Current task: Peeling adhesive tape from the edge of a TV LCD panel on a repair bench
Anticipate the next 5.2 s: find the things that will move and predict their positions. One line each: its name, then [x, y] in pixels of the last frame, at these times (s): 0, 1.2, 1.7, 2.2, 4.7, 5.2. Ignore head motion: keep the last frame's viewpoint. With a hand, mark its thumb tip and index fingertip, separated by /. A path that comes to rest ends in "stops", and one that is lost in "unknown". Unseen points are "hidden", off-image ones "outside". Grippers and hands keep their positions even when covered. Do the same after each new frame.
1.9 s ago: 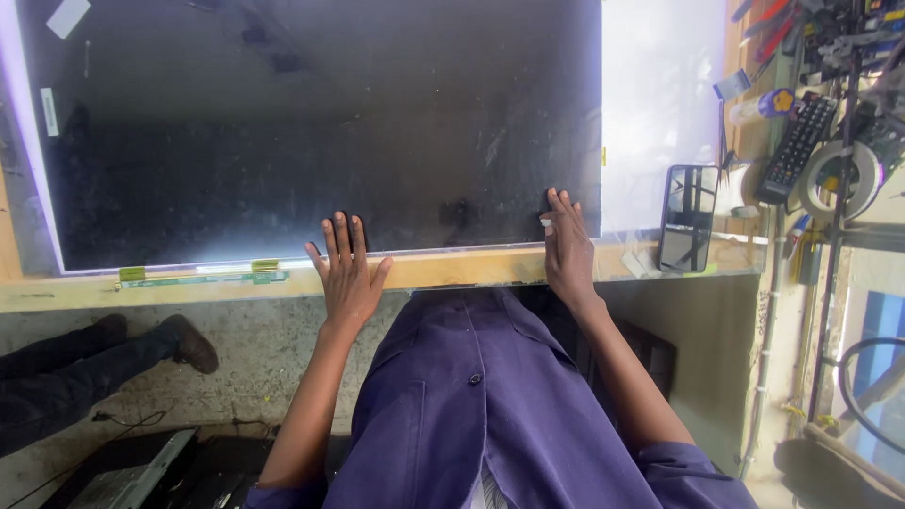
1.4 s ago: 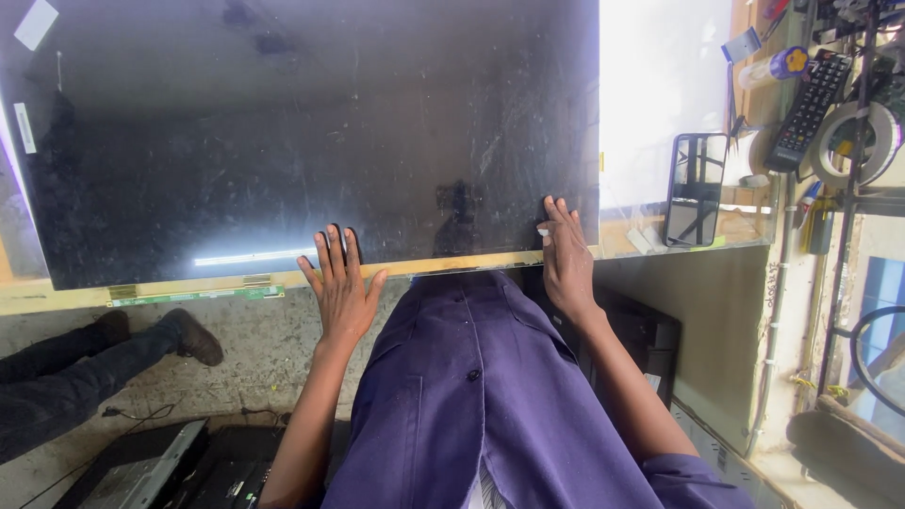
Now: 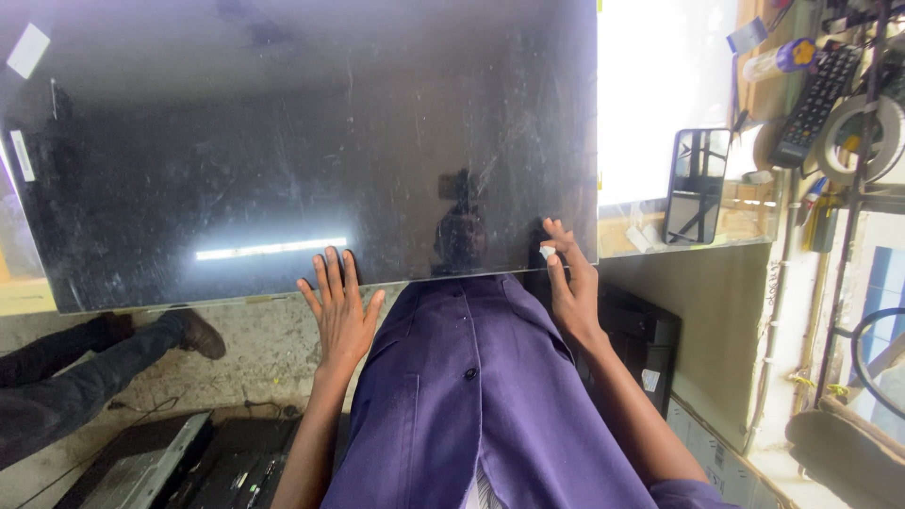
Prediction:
small white cotton wad: [547, 252] outside outside outside outside outside
right hand: [551, 254]/[540, 248] outside outside outside outside outside

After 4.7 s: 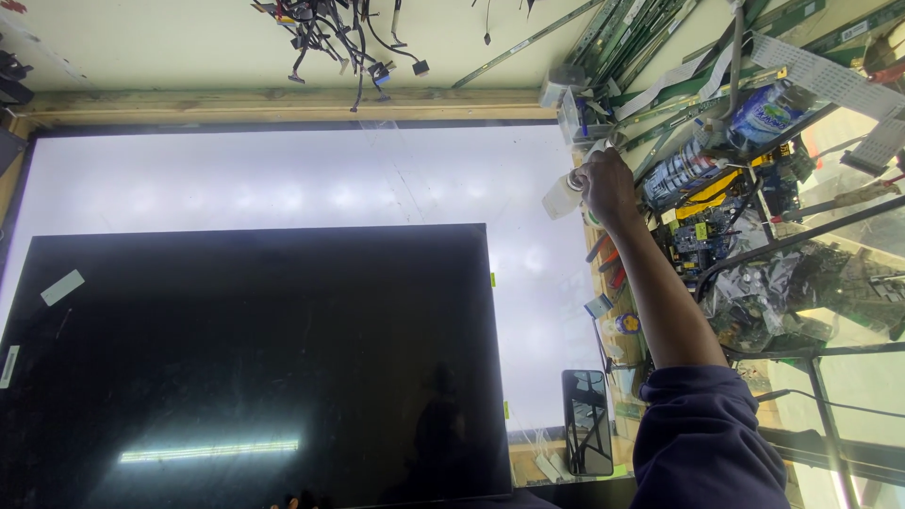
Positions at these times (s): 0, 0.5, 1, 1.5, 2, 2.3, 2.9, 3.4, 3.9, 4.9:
small white cotton wad: [577, 178] [574, 239] outside outside outside outside [430, 505] [451, 499] stops
right hand: [586, 178]/[576, 174] [580, 239]/[580, 233] outside outside outside outside [428, 508]/[432, 505] [446, 500]/[445, 505] stops

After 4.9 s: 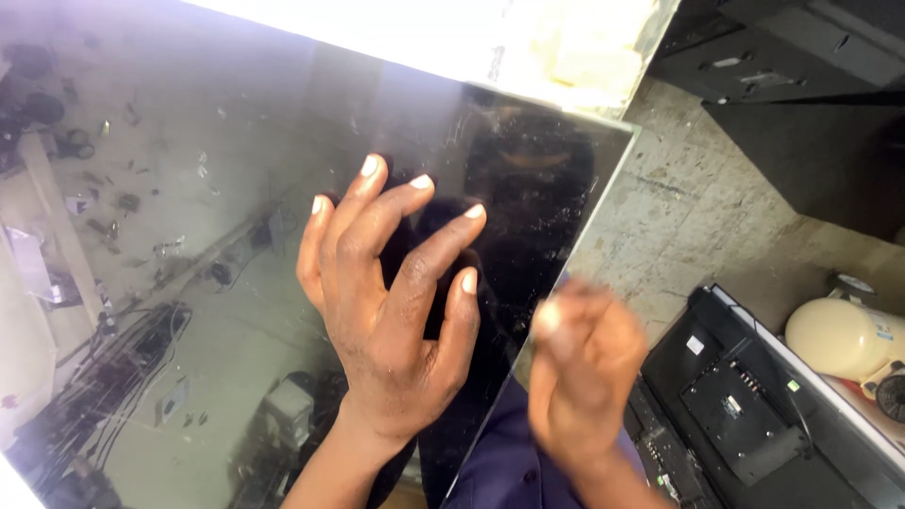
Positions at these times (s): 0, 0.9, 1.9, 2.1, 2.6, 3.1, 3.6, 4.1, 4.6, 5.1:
small white cotton wad: [546, 315] [549, 324] [530, 350] [537, 333] [556, 297] [544, 320] [560, 305] [549, 327] [538, 339] [520, 357]
right hand: [542, 325]/[549, 331] [549, 335]/[557, 305] [532, 340]/[542, 337] [533, 334]/[540, 334] [547, 309]/[556, 309] [545, 322]/[552, 319] [557, 306]/[558, 314] [550, 329]/[557, 311] [538, 358]/[542, 330] [519, 354]/[524, 353]

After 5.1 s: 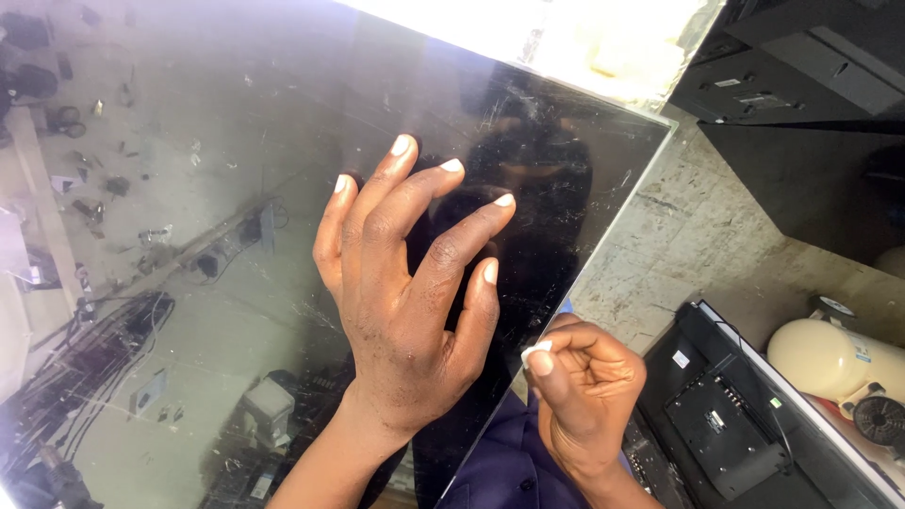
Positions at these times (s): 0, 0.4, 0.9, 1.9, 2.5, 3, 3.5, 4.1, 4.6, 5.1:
large black LCD panel: [219, 238] [219, 238] [219, 238] [219, 238] [219, 238] [219, 238] [325, 467] [334, 489] [365, 385] [368, 354]
small white cotton wad: [536, 353] [545, 337] [539, 347] [571, 303] [582, 282] [566, 420] [614, 493] [622, 501] outside outside
left hand: [477, 253]/[503, 208] [479, 254]/[506, 208] [482, 253]/[509, 209] [496, 255]/[516, 208] [495, 253]/[518, 206] [478, 317]/[499, 259] outside outside outside outside
right hand: [536, 351]/[540, 351] [543, 339]/[550, 343] [545, 337]/[550, 341] [569, 312]/[572, 313] [583, 288]/[581, 297] [566, 431]/[560, 416] [618, 495]/[608, 487] outside/[626, 492] outside outside

